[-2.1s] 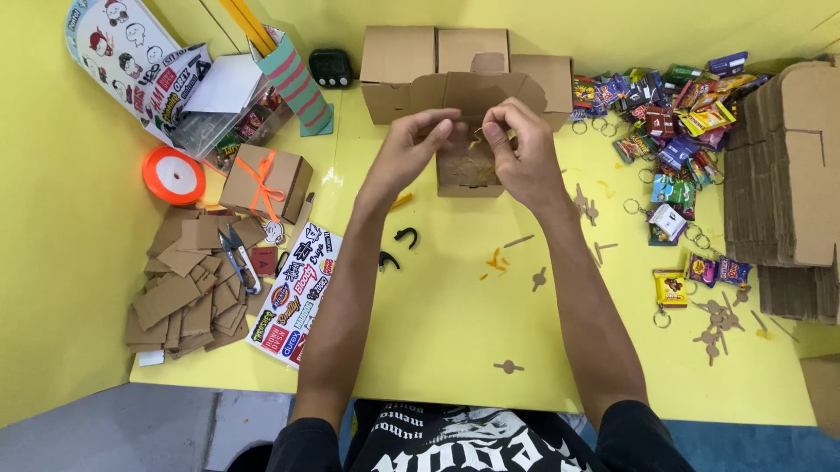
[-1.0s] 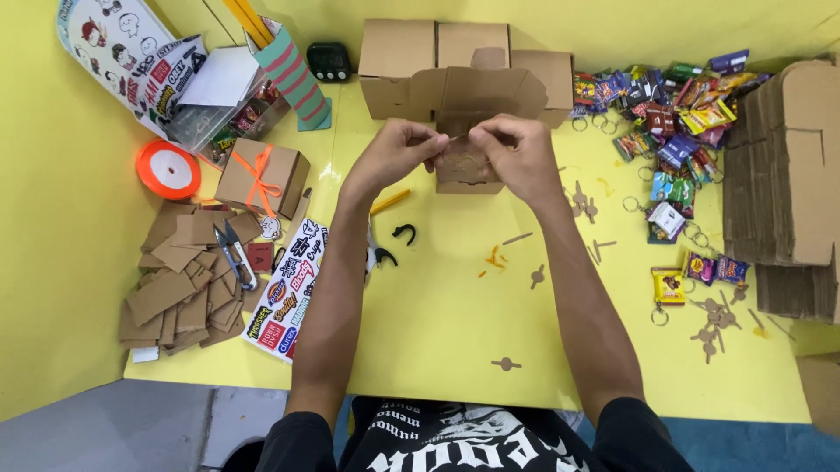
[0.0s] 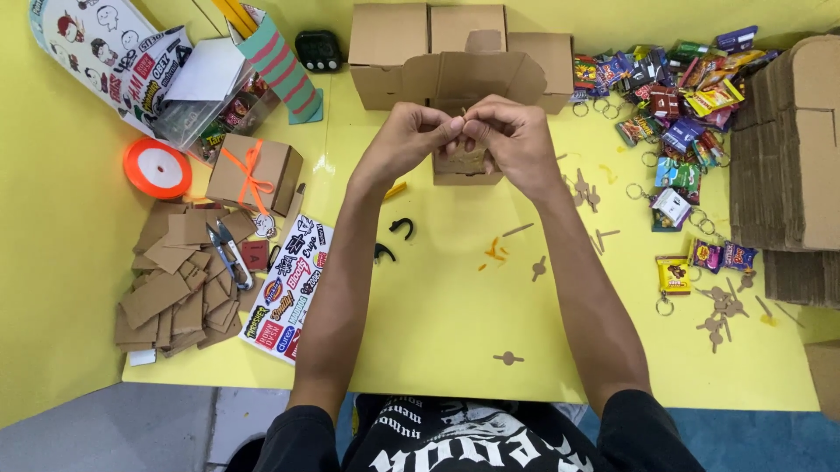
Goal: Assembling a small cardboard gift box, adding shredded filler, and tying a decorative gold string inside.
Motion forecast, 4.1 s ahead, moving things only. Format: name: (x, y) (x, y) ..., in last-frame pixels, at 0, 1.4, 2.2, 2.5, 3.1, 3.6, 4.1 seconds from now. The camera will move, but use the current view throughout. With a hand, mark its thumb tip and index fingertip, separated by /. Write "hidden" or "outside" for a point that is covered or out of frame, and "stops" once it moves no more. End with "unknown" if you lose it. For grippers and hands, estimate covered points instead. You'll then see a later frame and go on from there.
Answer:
left hand: (464, 124)/(468, 139) (463, 122)/(463, 129) (455, 118)/(459, 122) (459, 119)/(464, 123) (455, 125)/(462, 136) (450, 132)/(457, 134) (446, 137)/(463, 127)
right hand: (464, 123)/(459, 124) (476, 109)/(465, 121) (461, 114)/(455, 112) (466, 112)/(462, 116) (482, 109)/(477, 116) (457, 134)/(451, 119) (477, 113)/(471, 116)

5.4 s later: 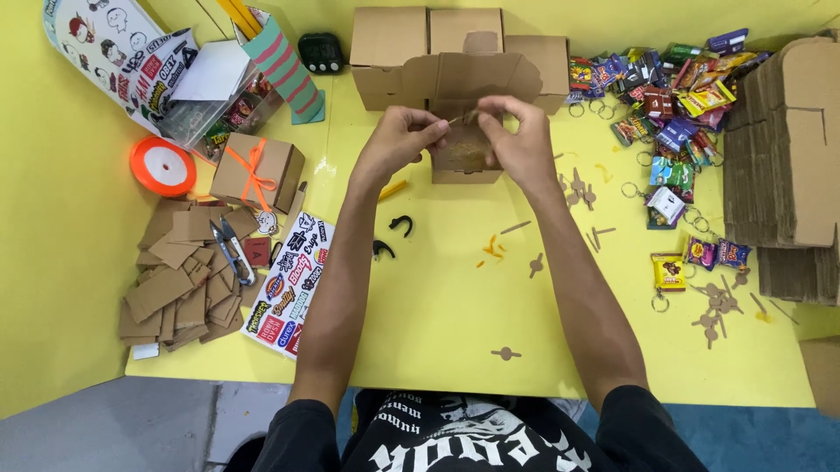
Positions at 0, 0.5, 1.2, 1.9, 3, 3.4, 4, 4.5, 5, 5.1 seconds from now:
frayed gold ribbon strand: (463, 118) (457, 123) (458, 129) (469, 135) (470, 130) (481, 126) (459, 123) (456, 132) (458, 123) (458, 130)
left hand: (444, 128)/(451, 131) (443, 127)/(450, 131) (448, 141)/(458, 137) (460, 166)/(463, 171) (452, 148)/(457, 153) (433, 128)/(434, 143) (436, 121)/(435, 138) (454, 136)/(456, 144) (445, 124)/(444, 143) (451, 130)/(452, 146)
right hand: (483, 118)/(477, 103) (469, 121)/(462, 122) (467, 126)/(459, 123) (482, 117)/(474, 114) (488, 105)/(482, 119) (486, 104)/(489, 122) (480, 107)/(483, 125) (457, 136)/(453, 130) (479, 114)/(478, 88) (460, 128)/(463, 99)

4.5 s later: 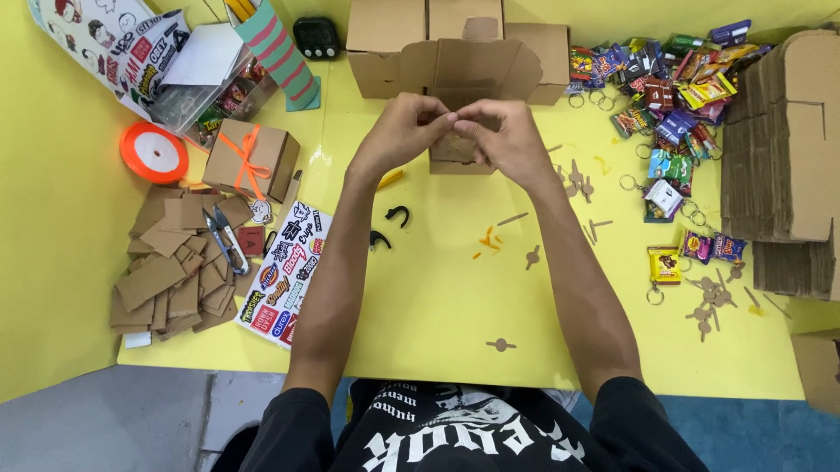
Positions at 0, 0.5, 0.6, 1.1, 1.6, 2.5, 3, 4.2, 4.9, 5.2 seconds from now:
frayed gold ribbon strand: (455, 119) (458, 110) (458, 117) (454, 111) (455, 118) (453, 111) (465, 103) (462, 102) (467, 100) (464, 95)
left hand: (453, 124)/(455, 132) (444, 111)/(443, 131) (451, 117)/(451, 133) (439, 108)/(434, 127) (458, 123)/(451, 138) (459, 113)/(459, 125) (466, 101)/(465, 125) (459, 101)/(463, 112) (458, 95)/(459, 113) (423, 93)/(431, 100)
right hand: (456, 123)/(453, 117) (479, 101)/(479, 74) (460, 115)/(463, 85) (469, 111)/(468, 119) (454, 120)/(455, 128) (450, 119)/(448, 110) (467, 99)/(469, 114) (470, 97)/(467, 112) (479, 93)/(480, 107) (487, 89)/(487, 104)

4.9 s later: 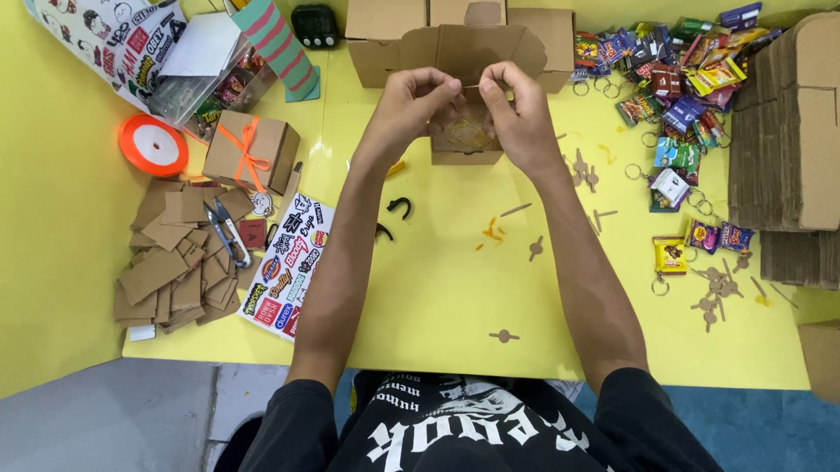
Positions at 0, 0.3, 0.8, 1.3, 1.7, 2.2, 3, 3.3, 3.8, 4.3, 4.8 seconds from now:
frayed gold ribbon strand: (470, 87) (467, 82) (472, 79) (463, 97) (461, 100) (460, 93) (481, 84) (483, 72) (457, 77) (468, 114) (479, 123)
left hand: (461, 82)/(461, 101) (424, 80)/(432, 87) (455, 81)/(459, 102) (459, 96)/(457, 121) (456, 100)/(456, 121) (441, 93)/(443, 109) (480, 92)/(491, 97) (443, 84)/(445, 103) (400, 77)/(398, 102) (450, 121)/(456, 113) (471, 120)/(474, 118)
right hand: (482, 79)/(483, 94) (491, 75)/(490, 91) (499, 70)/(499, 85) (455, 109)/(455, 79) (464, 96)/(464, 106) (475, 86)/(474, 97) (485, 75)/(485, 92) (530, 49)/(527, 65) (515, 61)/(511, 74) (484, 110)/(476, 112) (490, 108)/(465, 103)

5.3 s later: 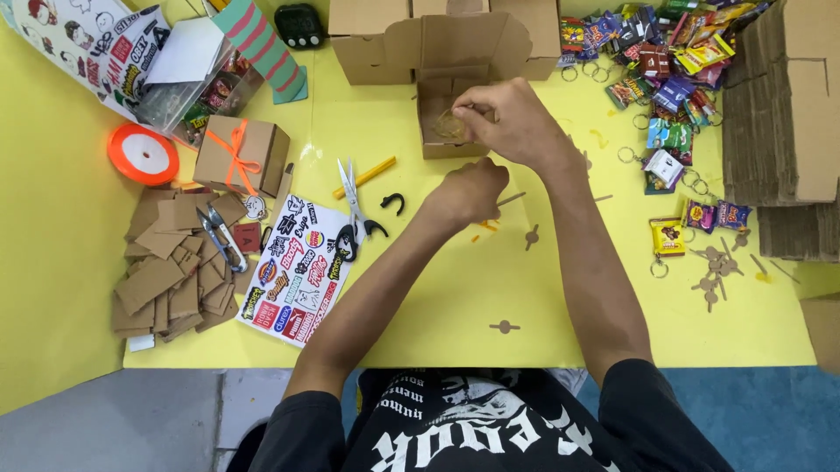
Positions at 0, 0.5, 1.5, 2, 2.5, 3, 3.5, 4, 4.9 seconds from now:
short gold ribbon piece: (480, 180) (475, 142) (459, 68) (463, 64) (468, 65) (475, 64) (487, 96) (471, 75) (446, 95)
left hand: (487, 211)/(487, 194) (463, 155)/(456, 163) (452, 62)/(458, 77) (454, 58)/(453, 75) (464, 59)/(470, 58) (472, 65)/(476, 61) (447, 109)/(468, 90) (472, 83)/(481, 74) (437, 98)/(445, 108)
right hand: (457, 113)/(453, 120) (472, 77)/(465, 89) (461, 72)/(459, 85) (471, 60)/(467, 80) (473, 60)/(466, 75) (476, 58)/(468, 74) (488, 53)/(485, 70) (476, 57)/(471, 73) (448, 86)/(445, 92)

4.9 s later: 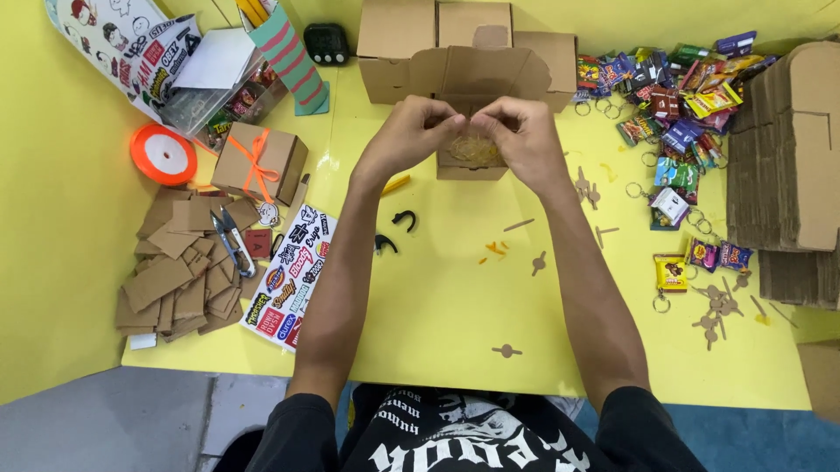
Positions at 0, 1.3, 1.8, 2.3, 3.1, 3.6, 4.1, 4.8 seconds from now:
right hand: (471, 114)/(467, 119) (481, 112)/(476, 111) (493, 107)/(482, 100) (469, 129)/(465, 132) (470, 127)/(472, 137) (461, 131)/(460, 130) (469, 122)/(471, 133) (464, 124)/(466, 134)

